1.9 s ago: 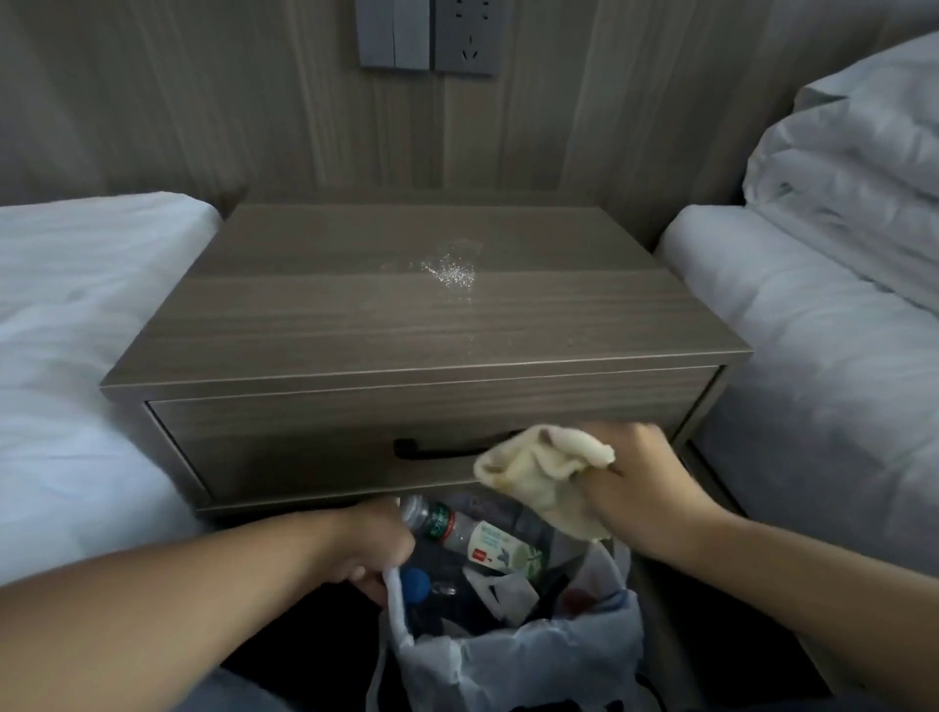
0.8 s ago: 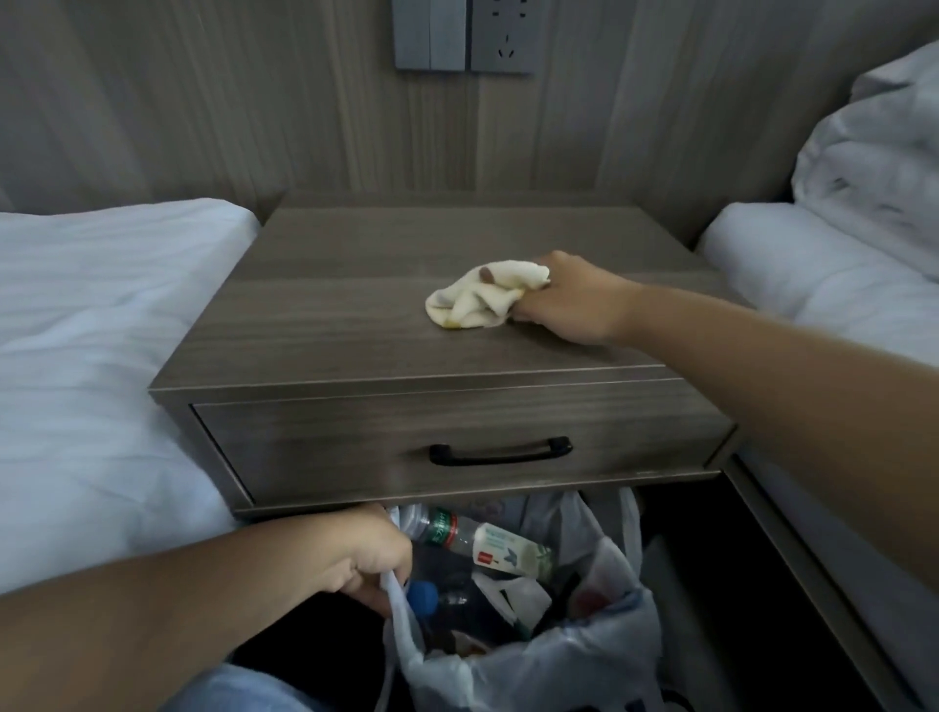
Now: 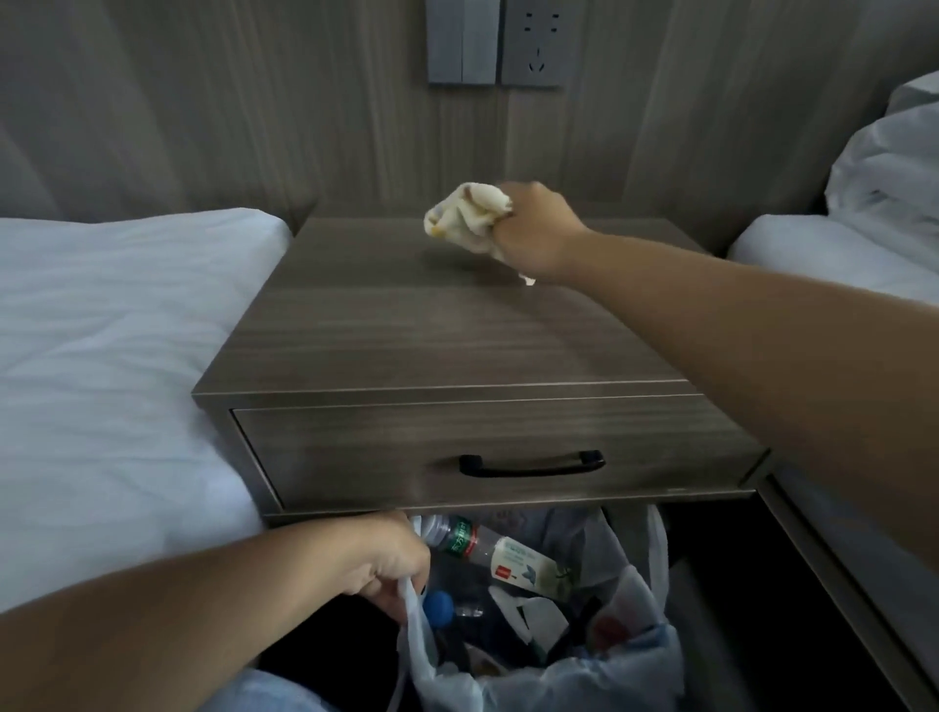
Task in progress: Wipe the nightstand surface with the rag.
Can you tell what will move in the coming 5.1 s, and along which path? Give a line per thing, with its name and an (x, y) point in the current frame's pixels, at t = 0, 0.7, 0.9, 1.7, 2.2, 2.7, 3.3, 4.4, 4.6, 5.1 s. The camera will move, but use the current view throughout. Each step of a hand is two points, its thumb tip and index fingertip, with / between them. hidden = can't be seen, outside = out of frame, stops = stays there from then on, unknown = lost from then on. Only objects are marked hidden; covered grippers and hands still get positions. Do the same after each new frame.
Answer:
cream polka-dot rag: (469, 219) (490, 547) (510, 579) (464, 242) (343, 304) (402, 337) (277, 372) (779, 426) (612, 469) (561, 473)
plastic trash bag with rubbish: (540, 620) (540, 661) (540, 664) (485, 641) (486, 628) (489, 636) (494, 636) (574, 630) (564, 638) (564, 638)
left hand: (409, 585)/(420, 584) (421, 568)/(421, 583) (412, 590)/(423, 599) (347, 610)/(360, 606) (359, 597)/(370, 587) (360, 596)/(375, 589) (375, 589)/(382, 576) (489, 586)/(483, 579) (432, 584)/(417, 538) (332, 418)/(353, 417)
right hand: (490, 220)/(474, 231) (538, 559)/(473, 540) (552, 600)/(500, 543) (495, 215)/(480, 237) (372, 303)/(343, 314) (421, 341)/(394, 349) (312, 360)/(278, 365) (756, 465)/(796, 414) (612, 489)/(636, 451) (558, 503)/(562, 456)

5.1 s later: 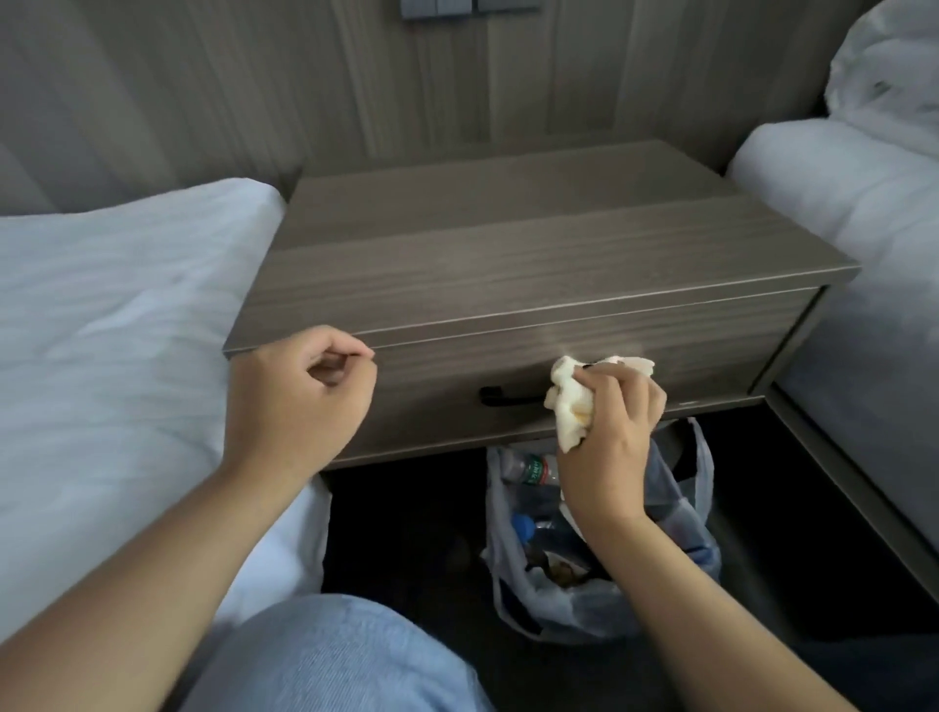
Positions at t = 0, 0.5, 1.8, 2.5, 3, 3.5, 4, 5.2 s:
cream polka-dot rag: (577, 396) (416, 455) (578, 477) (803, 244) (615, 422) (605, 478) (719, 438) (693, 368)
left hand: (358, 356)/(377, 356) (318, 321)/(327, 270) (440, 464)/(507, 421) (450, 401)/(482, 356) (422, 421)/(439, 323) (561, 465)/(569, 399) (747, 436)/(719, 423) (554, 341)/(553, 334)
right hand: (576, 424)/(576, 379) (395, 466)/(392, 470) (593, 491)/(592, 463) (826, 294)/(824, 249) (642, 458)/(607, 406) (656, 495)/(623, 445) (762, 424)/(735, 444) (932, 302)/(867, 337)

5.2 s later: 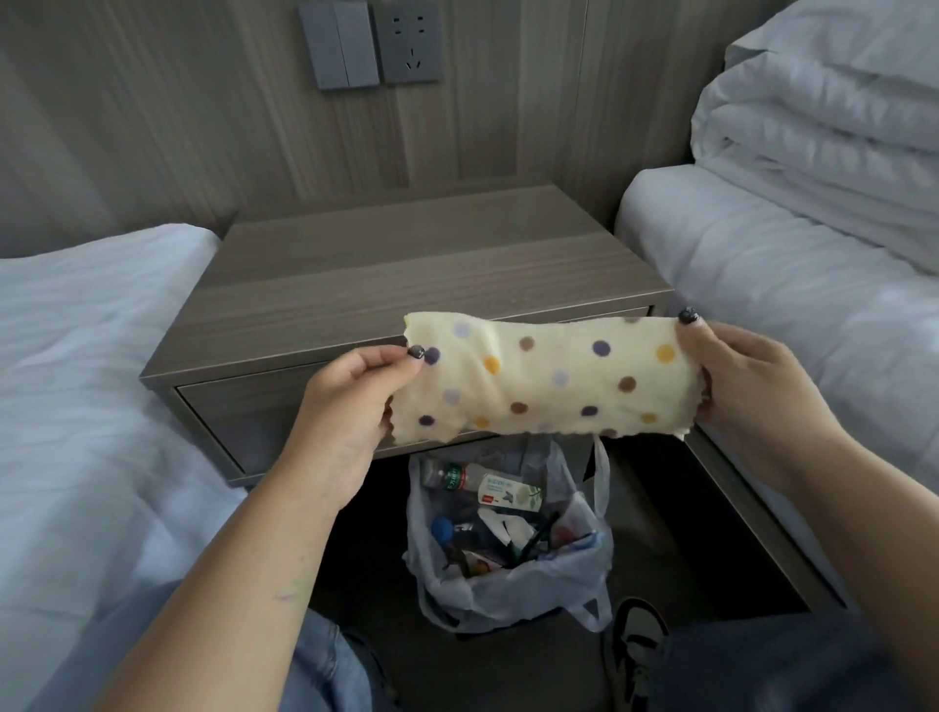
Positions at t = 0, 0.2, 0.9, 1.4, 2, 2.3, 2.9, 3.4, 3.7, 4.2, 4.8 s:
cream polka-dot rag: (543, 376) (547, 410) (524, 371) (551, 408) (497, 410) (506, 398) (511, 413) (532, 281) (527, 255) (506, 208) (506, 208)
left hand: (417, 357)/(416, 352) (446, 372)/(450, 374) (372, 326)/(382, 341) (438, 353)/(440, 354) (473, 380)/(480, 371) (448, 365)/(447, 348) (456, 373)/(459, 342) (413, 333)/(410, 311) (439, 347)/(446, 324) (383, 229)/(393, 189) outside
right hand: (680, 317)/(643, 345) (673, 320)/(669, 326) (680, 333)/(668, 348) (668, 327)/(668, 340) (523, 382)/(503, 382) (555, 366)/(570, 368) (523, 377)/(547, 345) (545, 219)/(573, 180) (502, 271)/(506, 253) (477, 230)/(469, 181) outside

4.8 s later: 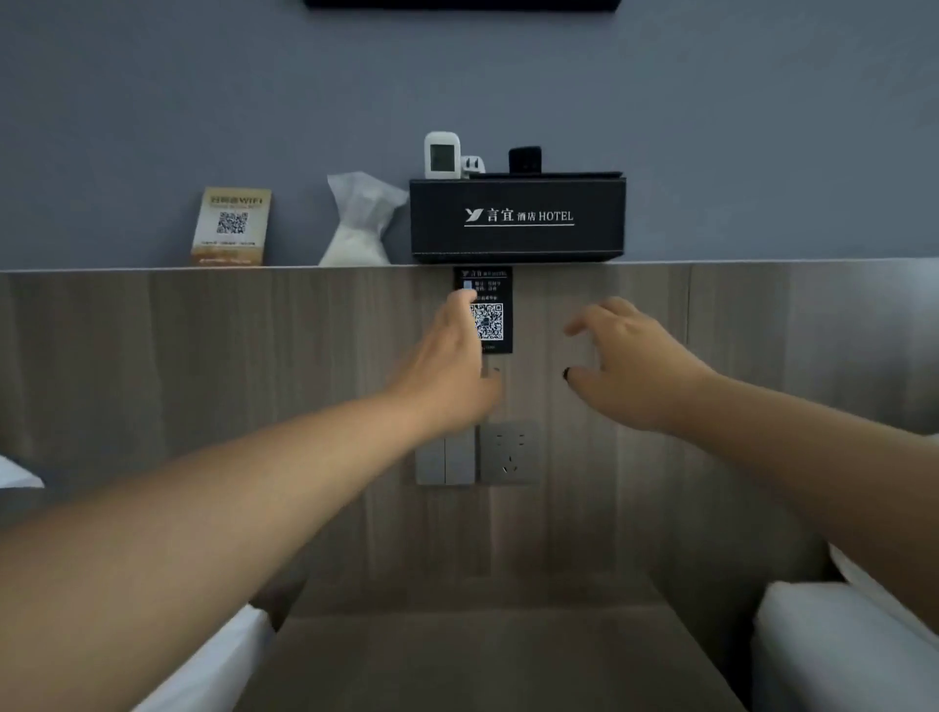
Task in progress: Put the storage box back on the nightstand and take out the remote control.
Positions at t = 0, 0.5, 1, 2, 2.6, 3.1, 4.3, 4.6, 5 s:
black hotel storage box: (516, 217) (523, 222) (516, 212) (276, 673) outside outside (321, 705) (329, 698) (345, 680)
black TV remote control: (525, 160) (525, 160) (525, 148) (428, 499) outside (431, 703) outside outside outside
white air-conditioner remote: (442, 156) (442, 156) (423, 128) (236, 434) outside (217, 687) (261, 633) stops
left hand: (499, 370)/(477, 292) (467, 269)/(476, 168) (457, 275)/(467, 168) outside/(287, 533) outside outside outside/(271, 697) outside/(276, 699) outside
right hand: (566, 369)/(562, 323) (560, 348)/(557, 288) (558, 322)/(557, 208) (459, 704)/(458, 516) outside outside/(437, 704) (600, 608)/(595, 627) outside/(573, 695) outside/(541, 690)

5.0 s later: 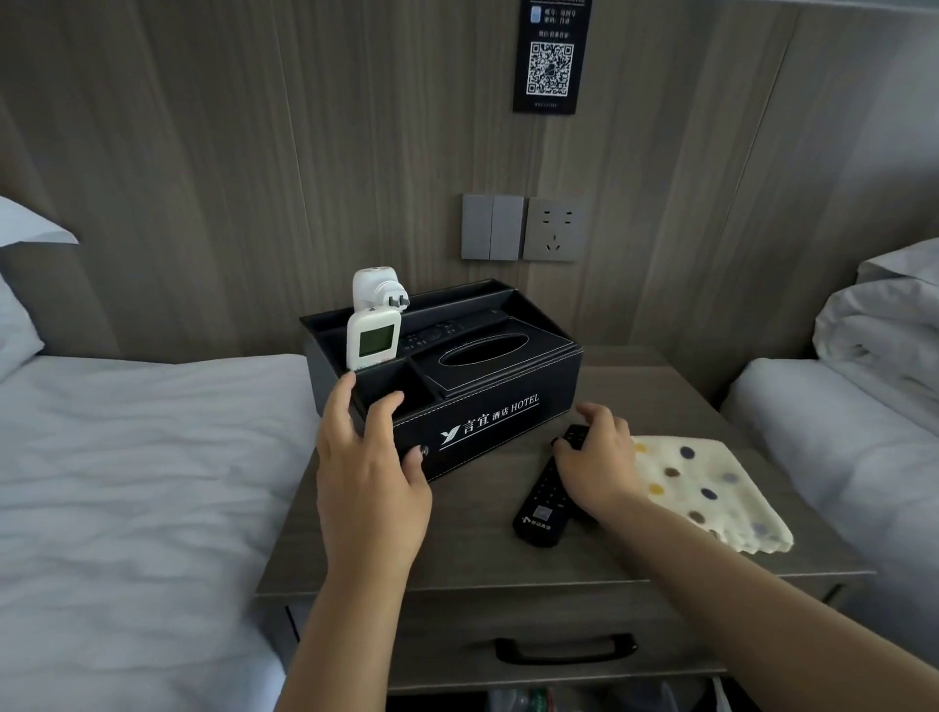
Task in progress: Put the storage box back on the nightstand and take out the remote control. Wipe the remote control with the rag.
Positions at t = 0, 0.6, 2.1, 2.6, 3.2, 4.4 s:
cream polka-dot rag: (704, 492) hidden (687, 486) (812, 559) (745, 650) outside
black TV remote control: (555, 489) (545, 499) (576, 469) (603, 493) (573, 599) (547, 562)
left hand: (417, 456)/(400, 403) (412, 441)/(344, 373) (570, 487)/(542, 420) (591, 515)/(625, 500) (645, 608)/(657, 579) (634, 649)/(635, 623)
right hand: (560, 440)/(581, 407) (343, 343)/(348, 305) (648, 488)/(667, 439) (789, 528)/(783, 541) (701, 620)/(682, 586) outside

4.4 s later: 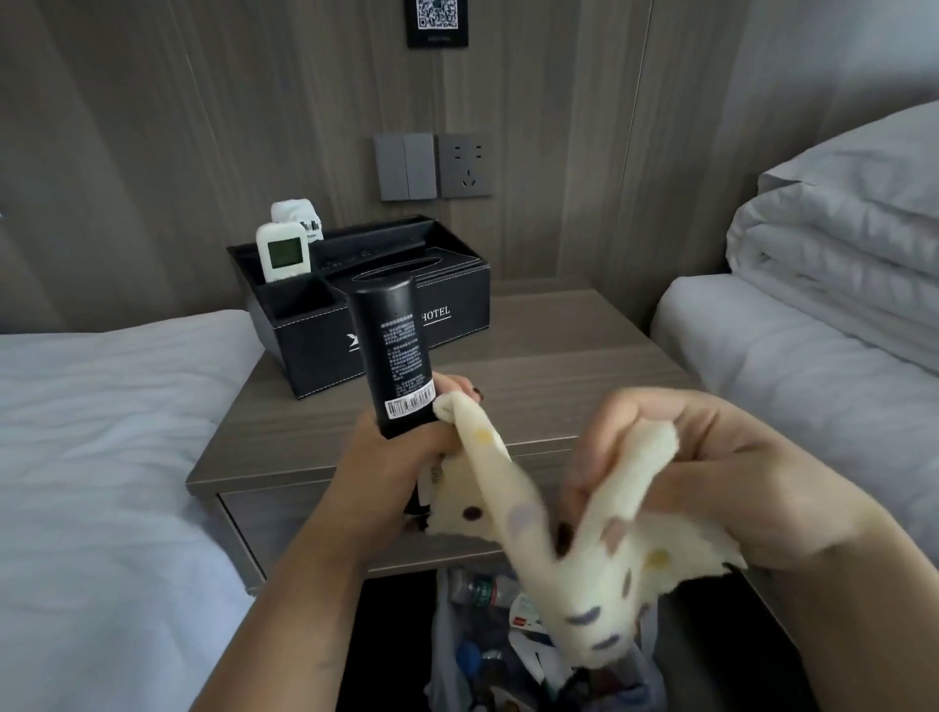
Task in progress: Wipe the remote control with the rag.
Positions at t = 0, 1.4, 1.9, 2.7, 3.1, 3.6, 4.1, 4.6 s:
cream polka-dot rag: (572, 536) (564, 459) (508, 486) (460, 483) (473, 488) (502, 481) (549, 425) (593, 480)
black TV remote control: (399, 389) (432, 437) (448, 455) (436, 398) (457, 409) (494, 446) (543, 513) (542, 464)
left hand: (474, 449)/(467, 424) (483, 459)/(473, 437) (427, 403)/(494, 401) (406, 382)/(493, 371) (429, 393)/(506, 379) (468, 405)/(550, 413) (529, 449)/(578, 469) (576, 490)/(537, 380)
right hand: (605, 479)/(593, 469) (564, 426)/(594, 403) (497, 496)/(484, 435) (469, 490)/(453, 434) (481, 478)/(466, 429) (508, 459)/(492, 419) (535, 412)/(530, 416) (575, 395)/(564, 412)

